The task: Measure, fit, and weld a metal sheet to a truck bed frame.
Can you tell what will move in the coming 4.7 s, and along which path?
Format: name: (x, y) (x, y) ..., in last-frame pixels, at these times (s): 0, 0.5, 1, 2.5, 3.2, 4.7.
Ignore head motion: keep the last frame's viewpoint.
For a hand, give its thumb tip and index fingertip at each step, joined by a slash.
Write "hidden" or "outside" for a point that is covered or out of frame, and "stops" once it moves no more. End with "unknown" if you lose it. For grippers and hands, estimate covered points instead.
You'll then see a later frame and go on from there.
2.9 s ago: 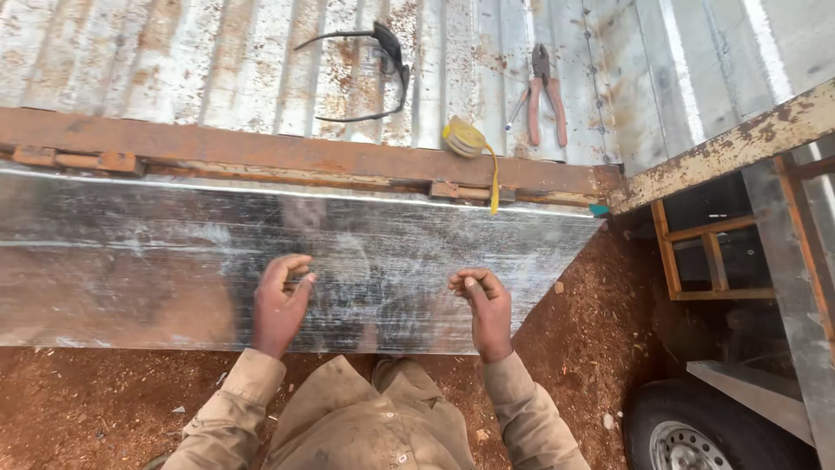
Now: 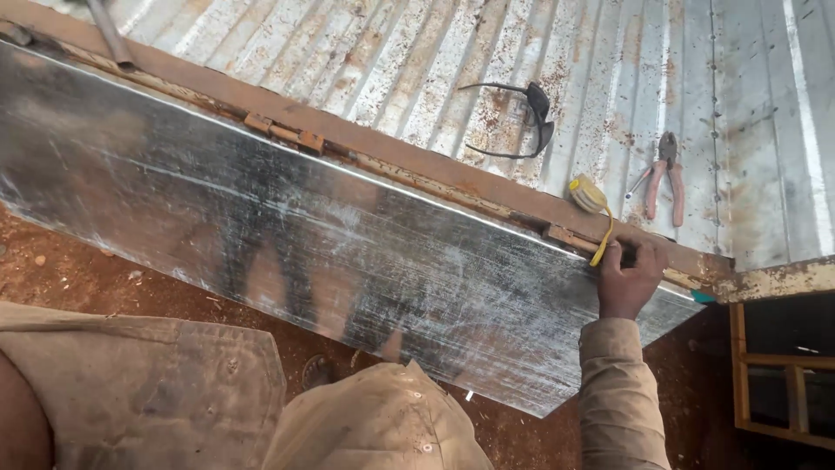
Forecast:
yellow tape measure: (587, 195) (554, 195) (556, 262) (752, 377) (761, 358) (702, 388)
right hand: (611, 247)/(621, 245) (537, 199)/(558, 173) (554, 273)/(561, 248) (742, 363)/(755, 361) (746, 347)/(749, 345) (695, 378)/(700, 376)

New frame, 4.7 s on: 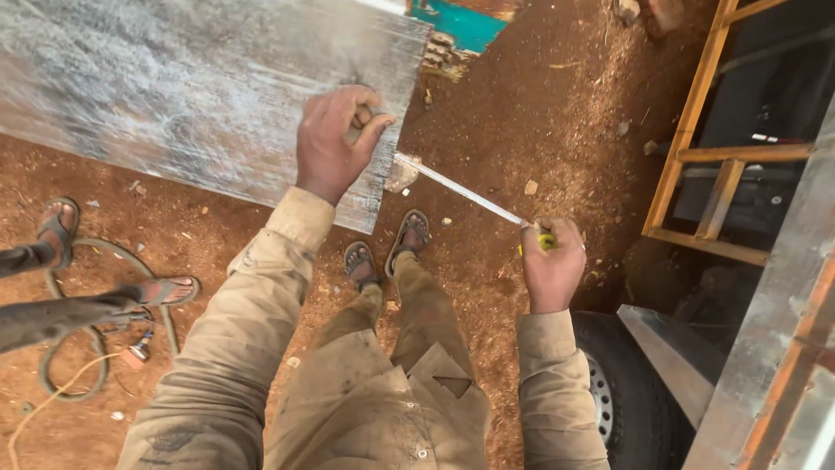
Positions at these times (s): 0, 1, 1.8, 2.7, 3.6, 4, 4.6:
yellow tape measure: (541, 242) (541, 272) (544, 273) (519, 202) outside outside outside
left hand: (391, 120)/(372, 104) (379, 161)/(347, 157) (381, 162)/(348, 161) (331, 158)/(310, 124) outside outside outside
right hand: (529, 225)/(539, 225) (539, 240)/(542, 245) (544, 239)/(544, 245) (507, 178)/(502, 185) outside outside outside

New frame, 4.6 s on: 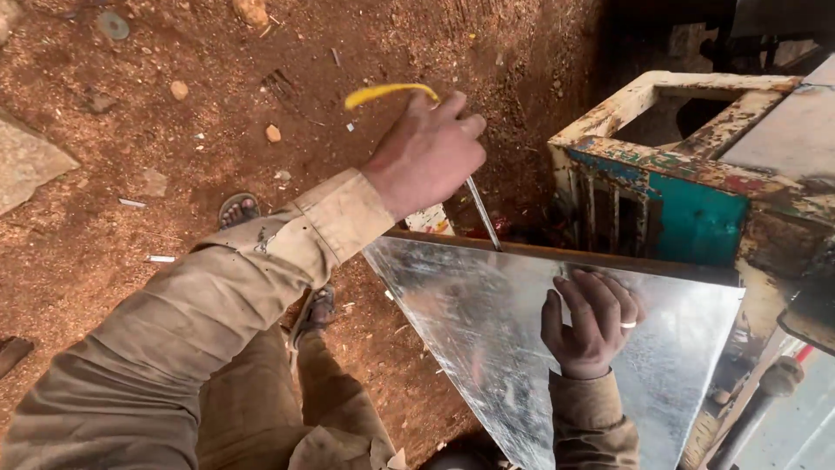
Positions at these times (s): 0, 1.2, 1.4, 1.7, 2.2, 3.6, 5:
yellow tape measure: (444, 131) (302, 309) outside outside outside outside outside
left hand: (454, 171)/(459, 162) (360, 258)/(356, 234) (395, 425)/(391, 396) outside outside outside unknown
right hand: (556, 288)/(559, 282) (447, 438)/(459, 400) outside/(383, 461) outside outside outside outside

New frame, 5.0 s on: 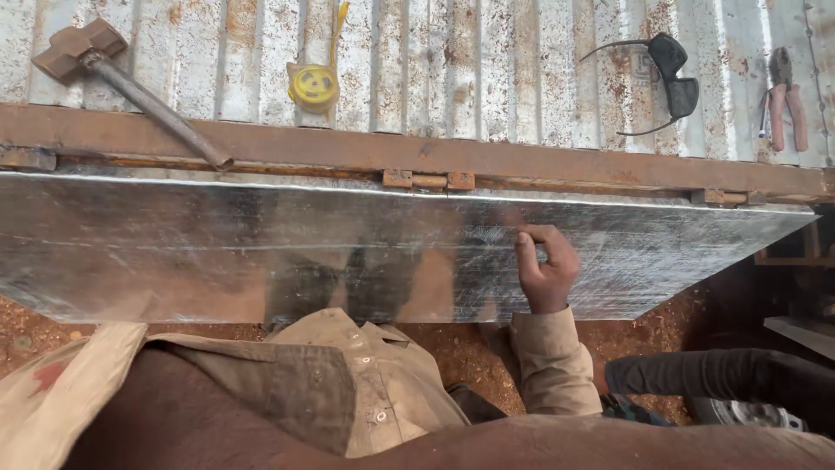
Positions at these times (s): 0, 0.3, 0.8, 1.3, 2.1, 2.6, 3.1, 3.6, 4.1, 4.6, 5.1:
black wraparound sunglasses: (673, 76) (673, 76) (673, 76) (677, 77) (463, 243) (329, 432) outside outside outside outside outside
right hand: (519, 233)/(519, 232) (591, 190)/(593, 186) (644, 163)/(641, 138) (684, 92)/(699, 82) (475, 253)/(482, 225) (354, 427)/(353, 413) outside outside outside outside outside

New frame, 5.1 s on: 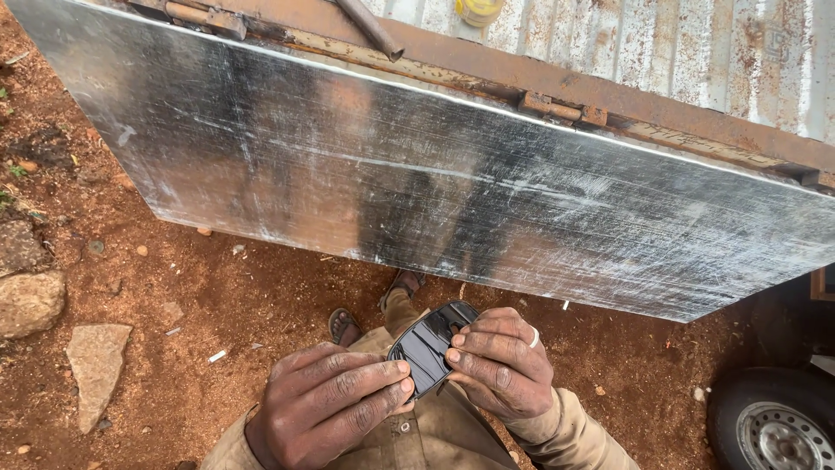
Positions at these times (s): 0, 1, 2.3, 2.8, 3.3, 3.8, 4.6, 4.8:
black wraparound sunglasses: (434, 345) (432, 357) outside outside outside outside outside outside
left hand: (405, 410)/(406, 391) (415, 411)/(416, 395) outside (674, 455)/(693, 453) outside/(694, 463) (666, 469)/(680, 460) (661, 469)/(686, 462) (664, 455)/(682, 449)
right hand: (436, 379)/(447, 355) (442, 369)/(454, 348) outside (679, 465)/outside (673, 468)/outside (662, 464)/outside (660, 464)/(684, 469) (660, 456)/(685, 457)

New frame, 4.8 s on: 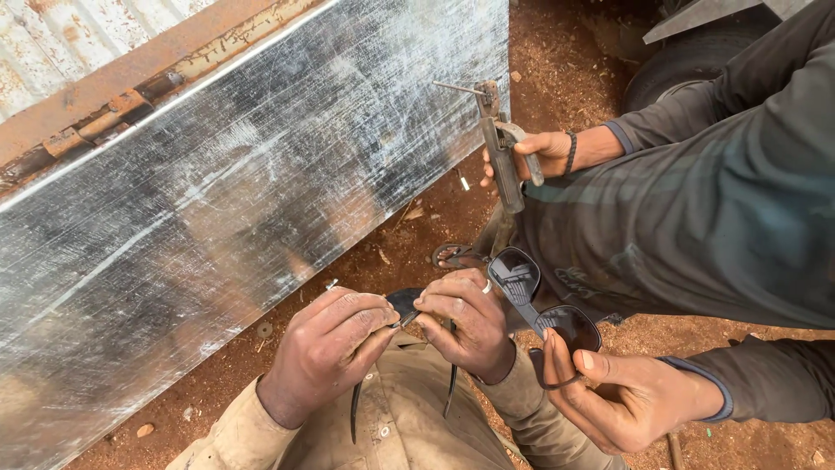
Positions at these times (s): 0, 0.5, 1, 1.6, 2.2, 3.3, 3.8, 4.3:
black wraparound sunglasses: (404, 304) (449, 273) (528, 227) (562, 175) (89, 394) stops
black-framed dark sunglasses: (538, 309) (538, 309) (517, 304) (304, 357) (187, 444) (83, 446) hidden hidden
left hand: (394, 330)/(390, 315) (387, 294)/(383, 273) (445, 292)/(454, 265) (302, 294)/(312, 285) (298, 347)/(304, 345) (161, 404)/(166, 390) unknown
right hand: (417, 320)/(424, 305) (446, 300)/(442, 291) (516, 274)/(513, 268) (537, 246)/(540, 238) (418, 309)/(412, 304) (256, 354)/(241, 375) (557, 459)/(529, 464) (595, 250)/(582, 224)

